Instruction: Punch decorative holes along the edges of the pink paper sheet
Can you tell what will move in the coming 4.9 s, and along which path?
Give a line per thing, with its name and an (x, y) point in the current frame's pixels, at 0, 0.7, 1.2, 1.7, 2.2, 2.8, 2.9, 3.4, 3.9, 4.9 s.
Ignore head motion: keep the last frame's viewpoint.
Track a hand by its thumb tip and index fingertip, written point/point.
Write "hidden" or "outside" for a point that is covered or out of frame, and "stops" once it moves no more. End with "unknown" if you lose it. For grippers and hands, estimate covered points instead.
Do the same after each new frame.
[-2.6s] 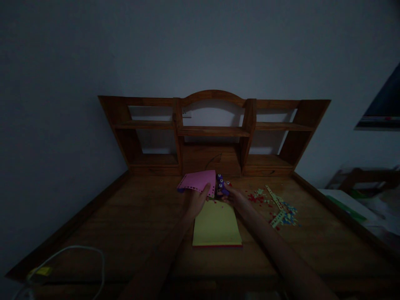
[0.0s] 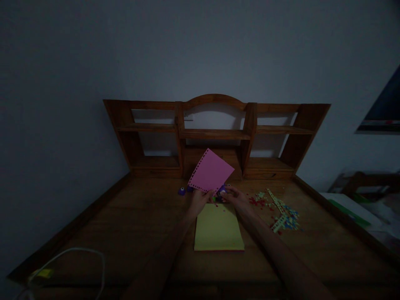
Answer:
pink paper sheet: (211, 172) (212, 170) (212, 171) (216, 174) (216, 175) stops
left hand: (215, 191)/(212, 194) (216, 189)/(213, 196) (215, 190)/(213, 197) (217, 192)/(216, 198) stops
right hand: (222, 194)/(223, 189) (224, 192)/(223, 189) (224, 192)/(223, 189) (223, 193)/(222, 193) (223, 194)/(222, 193) (223, 193)/(221, 193) (222, 193)/(222, 194) (222, 193)/(222, 195) (222, 193)/(222, 195) (224, 194)/(225, 197)

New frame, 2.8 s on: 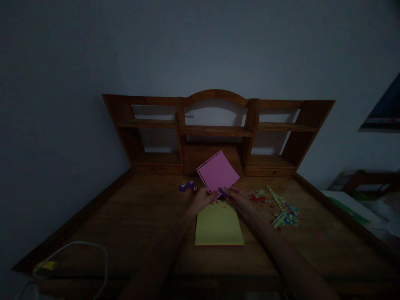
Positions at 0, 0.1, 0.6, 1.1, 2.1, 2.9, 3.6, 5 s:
purple craft punch: (222, 192) (222, 192) (222, 191) (222, 192) (223, 192) (227, 190) (229, 187) (230, 188)

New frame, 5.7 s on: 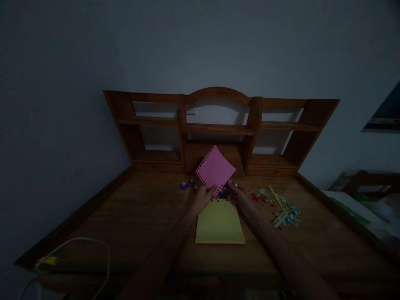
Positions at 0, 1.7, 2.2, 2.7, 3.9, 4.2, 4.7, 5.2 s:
purple craft punch: (233, 187) hidden (230, 186) (230, 187) (226, 187) stops

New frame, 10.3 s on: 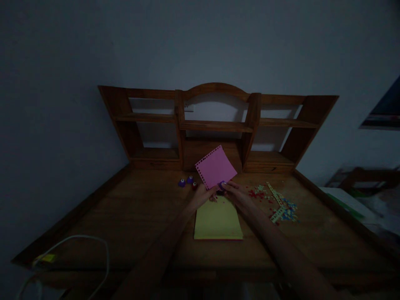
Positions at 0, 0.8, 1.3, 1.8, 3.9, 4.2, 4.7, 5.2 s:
pink paper sheet: (216, 168) (216, 168) (215, 170) (208, 165) (199, 164) stops
purple craft punch: (222, 185) (223, 187) (222, 187) (225, 184) (236, 181) (240, 184) (238, 186) (237, 186)
left hand: (219, 186)/(217, 190) (221, 187)/(219, 190) (218, 185)/(218, 188) (212, 179)/(211, 185) (208, 174)/(207, 173) stops
right hand: (223, 186)/(223, 185) (224, 187)/(225, 186) (223, 186)/(224, 188) (229, 180)/(223, 185) (235, 178)/(234, 180) (239, 180)/(238, 182) (236, 183)/(236, 184) (236, 183)/(236, 186)

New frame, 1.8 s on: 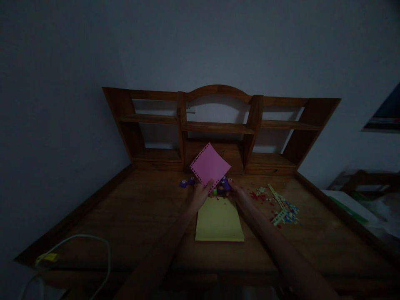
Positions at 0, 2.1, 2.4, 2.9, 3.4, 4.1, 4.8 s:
pink paper sheet: (210, 166) (201, 166) stops
purple craft punch: (226, 186) (237, 183) (241, 185) (240, 188) stops
left hand: (214, 180)/(212, 187) (209, 175)/(209, 174) stops
right hand: (230, 182)/(225, 187) (237, 180)/(235, 181) (241, 181)/(240, 184) (238, 185)/(238, 186) stops

